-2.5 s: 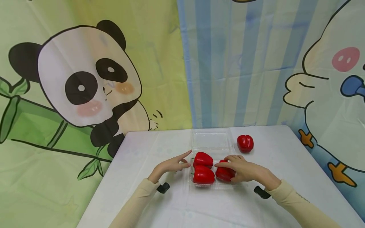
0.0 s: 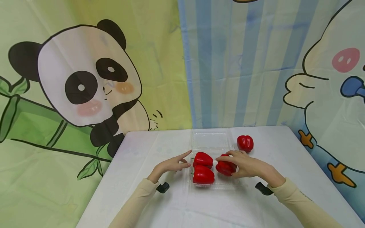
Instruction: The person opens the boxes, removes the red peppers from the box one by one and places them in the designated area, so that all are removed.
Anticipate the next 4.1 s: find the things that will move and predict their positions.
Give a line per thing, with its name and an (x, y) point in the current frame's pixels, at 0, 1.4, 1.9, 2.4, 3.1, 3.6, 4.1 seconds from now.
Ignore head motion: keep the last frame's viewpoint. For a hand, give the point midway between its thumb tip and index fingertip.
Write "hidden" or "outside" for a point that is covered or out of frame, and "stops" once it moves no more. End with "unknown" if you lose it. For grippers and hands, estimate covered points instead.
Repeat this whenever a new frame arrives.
red bell pepper: (226, 165) (232, 158) (234, 156) (236, 155) (241, 154) (245, 153) (249, 152)
right hand: (224, 170) (231, 163) (233, 161) (235, 160) (240, 158) (244, 157) (247, 155)

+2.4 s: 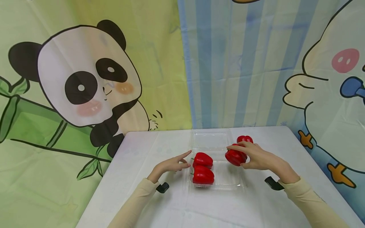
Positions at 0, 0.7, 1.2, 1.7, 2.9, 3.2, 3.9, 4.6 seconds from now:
red bell pepper: (236, 155) (240, 155) (244, 154) (249, 152) (258, 149) (261, 150) stops
right hand: (235, 160) (239, 159) (244, 157) (247, 155) (255, 152) (258, 151) (262, 153) (262, 151)

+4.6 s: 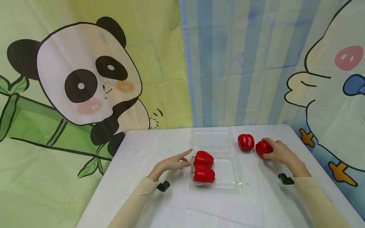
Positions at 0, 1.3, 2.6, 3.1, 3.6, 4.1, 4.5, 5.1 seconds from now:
right hand: (263, 149) (260, 143) (260, 142) (260, 141) (260, 141) (259, 139) (256, 137) (246, 137)

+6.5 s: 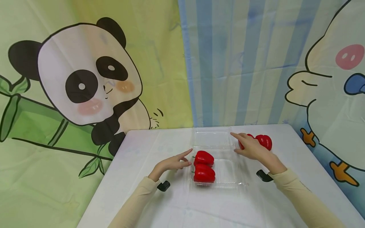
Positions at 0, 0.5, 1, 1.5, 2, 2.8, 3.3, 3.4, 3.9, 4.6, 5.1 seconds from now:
right hand: (232, 144) (226, 147) (219, 151) (214, 158) (210, 160) (203, 163) stops

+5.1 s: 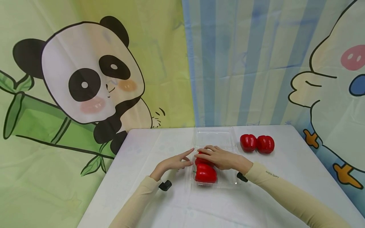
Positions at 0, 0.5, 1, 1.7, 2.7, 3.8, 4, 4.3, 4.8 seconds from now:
red bell pepper: (205, 159) (204, 158) (205, 156) (206, 155) (212, 153) (223, 152) (225, 151) (230, 150) (237, 151)
right hand: (204, 163) (203, 161) (204, 159) (206, 157) (212, 155) (223, 154) (226, 154) (231, 154) (237, 154)

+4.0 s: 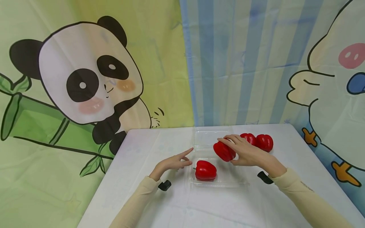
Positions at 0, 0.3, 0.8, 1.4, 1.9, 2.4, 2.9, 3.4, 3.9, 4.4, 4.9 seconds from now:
red bell pepper: (224, 151) (229, 150) (235, 150) (243, 151) (248, 153) (251, 155) (251, 158) stops
right hand: (225, 153) (230, 153) (236, 153) (243, 153) (249, 155) (250, 157) (250, 160) (248, 162) stops

